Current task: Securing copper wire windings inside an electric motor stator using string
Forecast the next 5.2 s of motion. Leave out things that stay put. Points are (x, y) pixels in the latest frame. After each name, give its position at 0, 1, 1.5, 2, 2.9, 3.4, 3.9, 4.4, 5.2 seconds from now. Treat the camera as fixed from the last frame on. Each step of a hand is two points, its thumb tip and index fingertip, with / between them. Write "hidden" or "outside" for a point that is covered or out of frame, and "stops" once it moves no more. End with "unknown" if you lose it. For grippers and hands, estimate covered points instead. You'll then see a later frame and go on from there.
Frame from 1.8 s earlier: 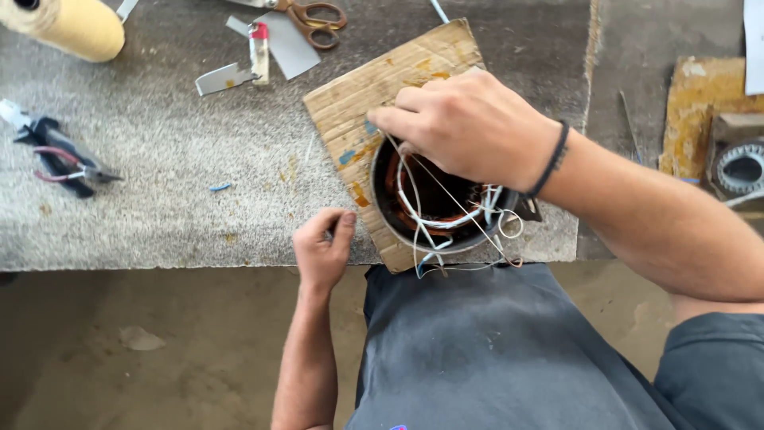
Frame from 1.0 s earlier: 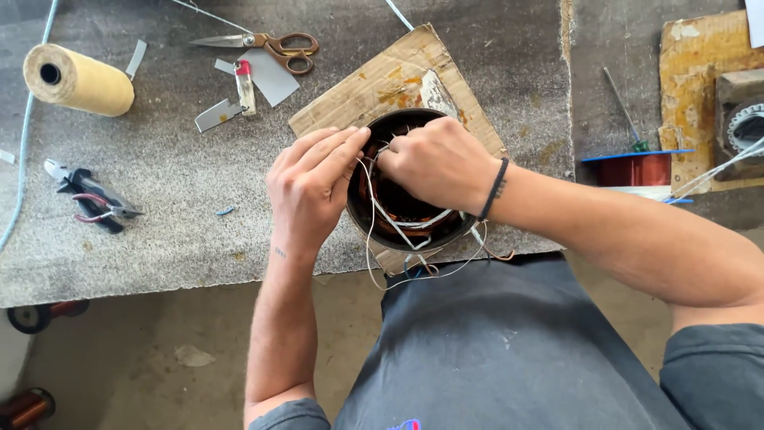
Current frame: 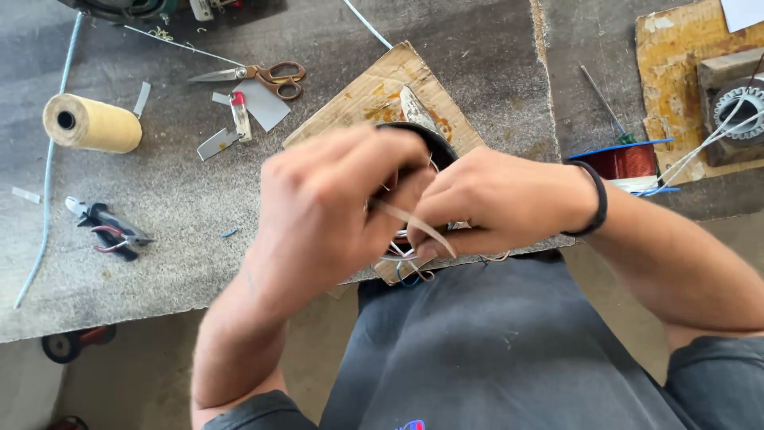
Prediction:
white lacing string: (424, 227) (345, 301) (290, 365) (339, 387) (443, 342) (417, 359) (405, 356) (404, 344) (408, 332)
copper wire lacing needle: hidden hidden hidden hidden (466, 239) (438, 245) (396, 223) (358, 172) hidden
left hand: (430, 177)/(420, 165) outside unknown
right hand: (423, 243)/(417, 233) (396, 248)/(373, 237) (339, 299)/(327, 283) (343, 380)/(355, 363) (485, 255)/(485, 266) (469, 263)/(470, 254) (435, 218)/(442, 211) (390, 174)/(384, 173) (359, 151)/(352, 157)

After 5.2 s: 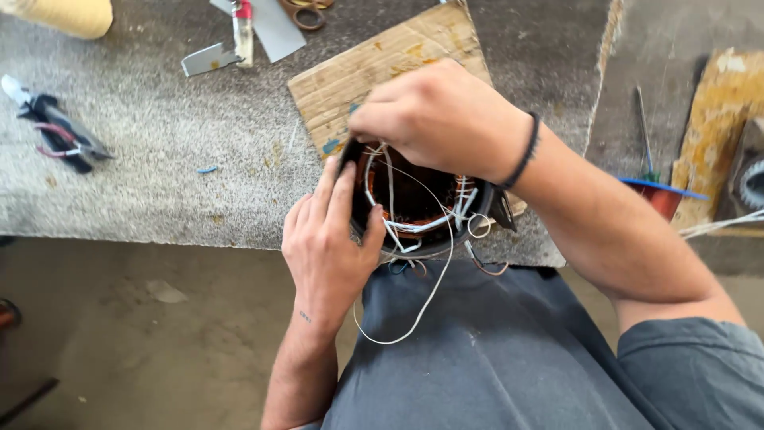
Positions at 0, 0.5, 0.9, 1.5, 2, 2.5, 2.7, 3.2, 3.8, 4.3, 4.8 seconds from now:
white lacing string: (388, 342) (385, 334) (388, 331) (386, 328) (383, 328) (390, 317) (386, 321) (390, 315) (394, 305) (386, 297) (330, 256)
left hand: (378, 205)/(353, 166) (377, 206)/(352, 165) (375, 204)/(351, 159) (377, 204)/(352, 160) (376, 205)/(353, 159) (376, 205)/(354, 163) (375, 205)/(352, 168) (376, 206)/(350, 177) (357, 183)/(347, 155) (329, 163)/(325, 140) (317, 158)/(324, 155)
right hand: (380, 129)/(369, 133) (339, 131)/(350, 138) (368, 135)/(378, 139) (364, 142)/(371, 142) (362, 137)/(369, 137) (347, 139)/(353, 144) (344, 143)/(349, 150) (333, 139)/(341, 150) (377, 132)/(389, 141) (379, 146)/(378, 146) (389, 154)/(385, 147)

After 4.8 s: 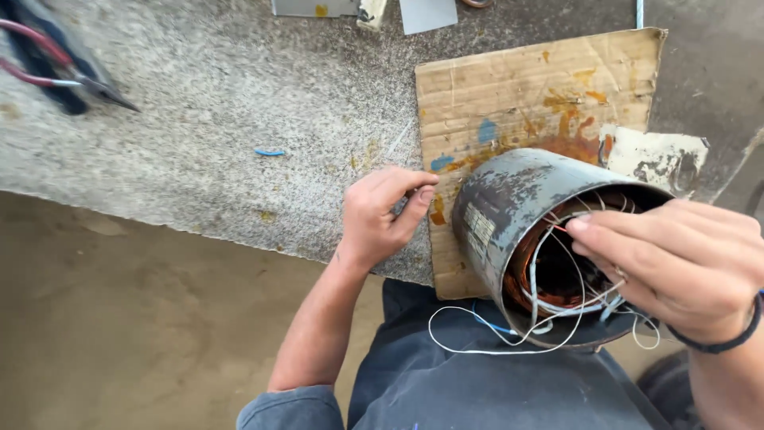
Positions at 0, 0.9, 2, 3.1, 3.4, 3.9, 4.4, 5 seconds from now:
white lacing string: (466, 351) (496, 353) (535, 365) (523, 370) (537, 378) (521, 376) (548, 357) (567, 394)
copper wire lacing needle: (559, 227) hidden hidden hidden (536, 252) (533, 239) (535, 240) (585, 303)
left hand: (427, 186)/(433, 181) (437, 187)/(438, 181) (550, 265)/(524, 251) (545, 255)/(530, 249) (537, 255)/(521, 251) (529, 245)/(505, 235) (521, 241)/(519, 243) (556, 343)/(552, 359)
right hand: (585, 246)/(573, 229) (563, 224)/(558, 238) (522, 219)/(518, 235) (517, 232)/(512, 242) (563, 225)/(548, 236) (597, 272)/(600, 289) (667, 369)/(655, 355) (656, 403)/(646, 378)

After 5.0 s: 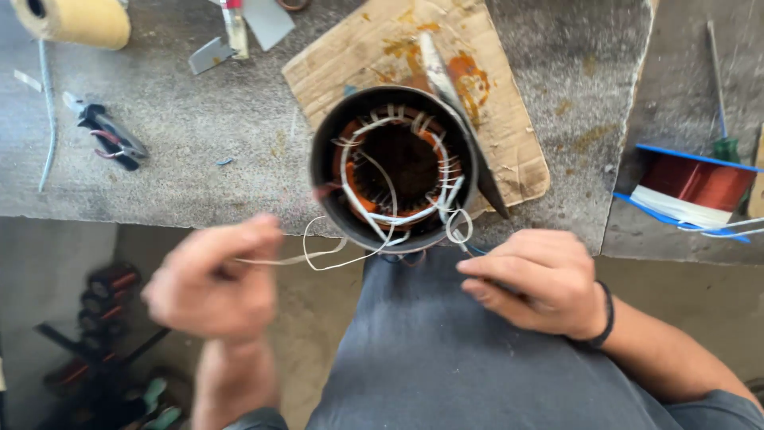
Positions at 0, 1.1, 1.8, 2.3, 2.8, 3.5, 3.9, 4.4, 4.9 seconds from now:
white lacing string: (318, 265) (342, 296) (341, 279) (322, 296) (336, 266) (345, 307) (327, 270) (311, 257) (303, 267)
copper wire lacing needle: (318, 193) (303, 285) (346, 295) (291, 278) (317, 228) (357, 150) (349, 144) (333, 142) hidden
left hand: (285, 223)/(276, 233) (290, 312)/(301, 301) (328, 300)/(329, 288) (284, 287)/(285, 276) (311, 326)/(319, 315) (321, 200)/(319, 191) (322, 181)/(325, 173) (323, 180)/(331, 175) (320, 179)/(321, 171)
right hand: (463, 283)/(458, 264) (690, 277)/(658, 269) (362, 289)/(361, 281) (574, 293)/(583, 291) (337, 298)/(337, 279) (381, 163)/(381, 165) (361, 130)/(358, 147) (340, 139)/(343, 149) (319, 155)/(320, 155)

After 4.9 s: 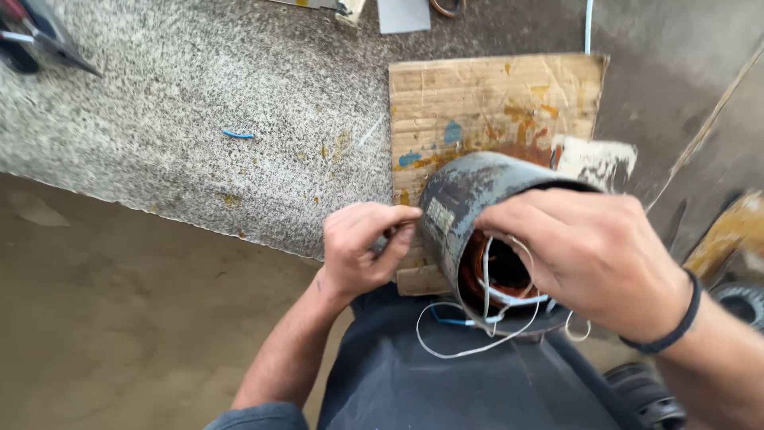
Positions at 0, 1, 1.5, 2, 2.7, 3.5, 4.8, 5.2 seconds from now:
white lacing string: (444, 356) (489, 356) (456, 352) (471, 346) (467, 338) (486, 344) (523, 359) (580, 356)
copper wire lacing needle: hidden hidden hidden hidden hidden (487, 216) (504, 317) (522, 292)
left hand: (412, 224)/(417, 215) (448, 226)/(439, 211) (421, 214)/(433, 235) (464, 204)/(457, 208) (465, 200)/(451, 203) (489, 203)/(460, 204) (505, 373)/(439, 333) (582, 365)/(561, 349)
right hand: (502, 230)/(483, 223) (468, 217)/(471, 236) (418, 198)/(416, 221) (468, 201)/(470, 224) (460, 205)/(464, 225) (460, 212)/(464, 215) (594, 327)/(585, 330) (573, 331)/(550, 319)

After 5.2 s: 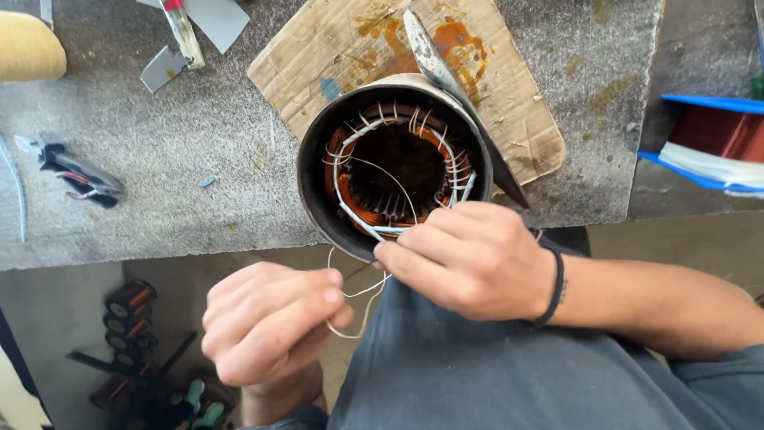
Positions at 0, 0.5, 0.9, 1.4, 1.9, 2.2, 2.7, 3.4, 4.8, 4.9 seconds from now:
white lacing string: (364, 290) (369, 286) (376, 290) (373, 288) (371, 288) (359, 293) (364, 290) (370, 286) (359, 292) (380, 322)
copper wire lacing needle: (298, 248) (331, 212) (324, 186) (316, 186) (316, 184) hidden hidden hidden hidden hidden
left hand: (348, 301)/(333, 290) (314, 253)/(319, 241) (300, 202)/(298, 206) (290, 186)/(299, 191) (306, 181)/(299, 182) (308, 177)/(309, 180) (330, 189)/(327, 196) (320, 190)/(312, 185) (311, 221)/(309, 206) (308, 227)/(309, 213)
right hand: (393, 262)/(385, 254) (461, 253)/(453, 232) (505, 246)/(499, 239) (493, 253)/(486, 247) (486, 246)/(478, 238) (483, 244)/(476, 237) (484, 245)/(478, 236) (479, 242)/(471, 234) (390, 173)/(412, 193) (384, 172)/(413, 190)

